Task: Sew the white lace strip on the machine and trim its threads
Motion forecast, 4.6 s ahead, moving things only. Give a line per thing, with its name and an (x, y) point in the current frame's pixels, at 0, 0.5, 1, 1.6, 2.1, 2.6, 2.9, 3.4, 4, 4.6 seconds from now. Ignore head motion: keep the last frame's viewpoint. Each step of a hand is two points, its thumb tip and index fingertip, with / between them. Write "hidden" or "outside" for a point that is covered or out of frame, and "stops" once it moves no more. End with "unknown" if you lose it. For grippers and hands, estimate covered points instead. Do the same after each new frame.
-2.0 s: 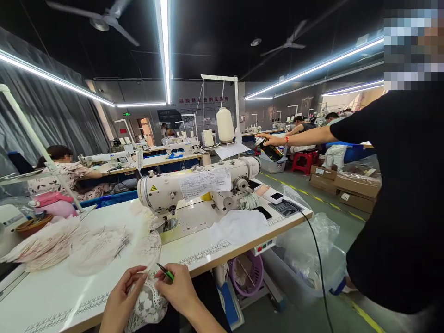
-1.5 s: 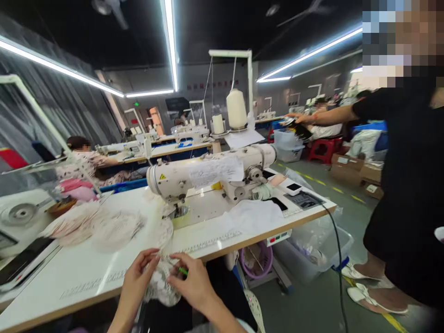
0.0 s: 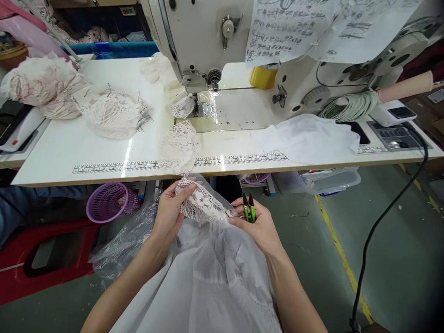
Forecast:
green and black thread snips: (249, 209) (237, 190) (201, 189) (183, 190) (181, 189) (189, 193) (228, 193) (190, 171) (177, 147) (163, 158)
white lace piece: (204, 203) (190, 212) (170, 241) (167, 242) (168, 244) (169, 244) (150, 260) (175, 198) (145, 213) (129, 216)
white lace piece: (180, 146) (180, 146) (180, 146) (180, 146) (180, 146) (180, 146) (180, 146) (169, 156) (154, 158) (148, 179)
left hand: (196, 183)/(193, 179) (191, 188)/(196, 199) (182, 185)/(181, 203) (170, 187)/(172, 209) (170, 186)/(173, 210) (166, 188)/(176, 212) (170, 197)/(179, 223) (179, 183)/(177, 181) (139, 182)/(142, 181) (117, 186)/(136, 178)
right hand: (227, 217)/(232, 207) (223, 187)/(218, 179) (189, 188)/(182, 184) (186, 188)/(178, 192) (183, 187)/(181, 202) (193, 191)/(188, 201) (211, 186)/(203, 184) (197, 177)/(171, 157) (159, 160)/(170, 165) (141, 171)/(153, 176)

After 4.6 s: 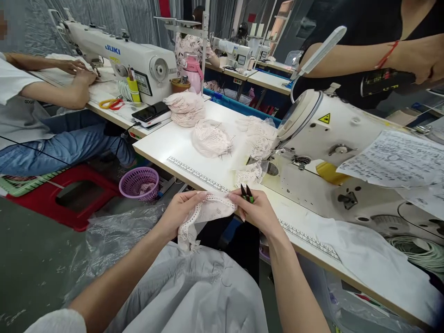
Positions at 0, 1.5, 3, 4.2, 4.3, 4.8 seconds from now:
green and black thread snips: (247, 194) (256, 203) (279, 263) (306, 253) (298, 256) (297, 254)
white lace piece: (198, 218) (215, 210) (243, 239) (240, 251) (237, 253) (234, 250)
white lace piece: (222, 199) (248, 211) stops
left hand: (208, 192)/(214, 193) (222, 241)/(234, 238) (259, 268)/(271, 260) (259, 238)/(250, 247) (258, 236)/(251, 244) (255, 232)/(250, 240)
right hand: (229, 194)/(227, 199) (236, 208)/(239, 204) (260, 250)/(255, 255) (281, 240)/(275, 233) (274, 243)/(271, 232) (271, 241)/(271, 232)

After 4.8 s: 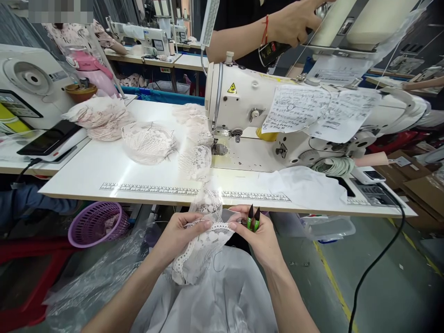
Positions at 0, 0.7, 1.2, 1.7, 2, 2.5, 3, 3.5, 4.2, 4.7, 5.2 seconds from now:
green and black thread snips: (253, 218) (255, 218) (254, 217) (254, 216) (254, 215) (259, 222) (283, 215) (287, 219) (254, 220) (253, 218) (252, 216)
white lace piece: (201, 248) (202, 247) (201, 246) (199, 246) (200, 245) (211, 246) (222, 238) (203, 252) (215, 247) (213, 241) (213, 238)
left hand: (214, 221)/(215, 228) (213, 217)/(218, 223) (212, 217)/(212, 231) (209, 216)/(210, 231) (206, 213)/(201, 236) (222, 243)/(218, 241) (211, 236)/(206, 237) (224, 234)/(219, 237) (222, 240)/(220, 243) (220, 227)/(218, 238) (220, 222)/(219, 235)
right hand: (230, 220)/(230, 210) (232, 219)/(233, 209) (232, 219)/(233, 209) (232, 217)/(233, 208) (232, 217)/(233, 208) (234, 220)/(235, 211) (259, 209)/(257, 201) (256, 214)/(254, 206) (234, 228)/(236, 232) (233, 223)/(235, 226) (233, 219)/(234, 225)

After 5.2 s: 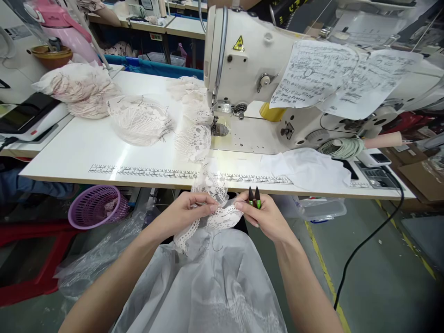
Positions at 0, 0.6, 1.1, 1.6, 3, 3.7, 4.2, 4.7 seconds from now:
green and black thread snips: (255, 198) (255, 197) (267, 135) (223, 208) (236, 206) (239, 206) (235, 208) (233, 211)
white lace piece: (214, 220) (214, 219) (184, 212) (183, 207) (188, 218) (186, 217) (190, 225) (202, 226)
white lace piece: (210, 184) (210, 184) (224, 165) (229, 156) stops
left hand: (222, 205)/(220, 217) (219, 203)/(218, 213) (190, 177)/(197, 177) (179, 173)/(190, 172) (180, 204)/(177, 213) (176, 205)/(173, 214) (180, 219)/(186, 223) (207, 214)/(205, 222)
right hand: (235, 202)/(236, 207) (235, 200)/(234, 205) (241, 137)/(240, 138) (197, 217)/(199, 202) (218, 208)/(220, 215) (216, 215)/(217, 210) (211, 220)/(212, 212) (209, 214)/(210, 212)

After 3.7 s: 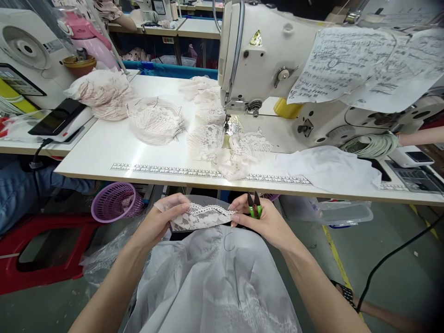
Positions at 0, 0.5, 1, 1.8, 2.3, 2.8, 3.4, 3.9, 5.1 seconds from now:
green and black thread snips: (255, 206) (249, 208) (248, 211) (248, 208) (278, 186) (295, 179) (252, 191) (274, 190) (263, 201)
white lace piece: (200, 215) (204, 223) (216, 225) (222, 230) (227, 225) (211, 197) (221, 203) (224, 203) (226, 207)
left hand: (190, 202)/(187, 211) (194, 216)/(200, 221) (221, 213)/(219, 221) (228, 218)/(224, 226) (232, 209)/(227, 219) (216, 183)/(216, 197) (224, 187)/(225, 202) (228, 187)/(226, 202) (228, 193)/(233, 205)
right hand: (230, 214)/(231, 210) (225, 219)/(226, 211) (223, 213)/(224, 211) (233, 202)/(235, 211) (262, 175)/(260, 187) (268, 176)/(269, 179) (235, 186)/(236, 193) (254, 186)/(251, 179) (243, 198)/(238, 198)

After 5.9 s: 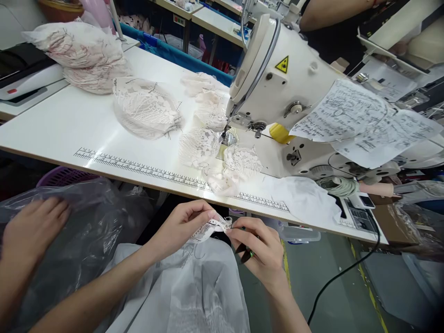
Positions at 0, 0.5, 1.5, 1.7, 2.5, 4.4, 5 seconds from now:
green and black thread snips: (244, 252) (251, 242) (255, 229) (258, 233) (259, 237) hidden hidden
white lace piece: (210, 228) (211, 232) (221, 229) (221, 228) (223, 229) hidden hidden
left hand: (217, 210)/(218, 223) (220, 212)/(219, 226) (225, 221)/(225, 231) (224, 220)/(223, 231) (224, 219)/(218, 233) unknown
right hand: (239, 232)/(226, 235) (236, 225)/(232, 229) (238, 224)/(239, 213) (242, 227)/(241, 211) (239, 223)/(241, 216) unknown

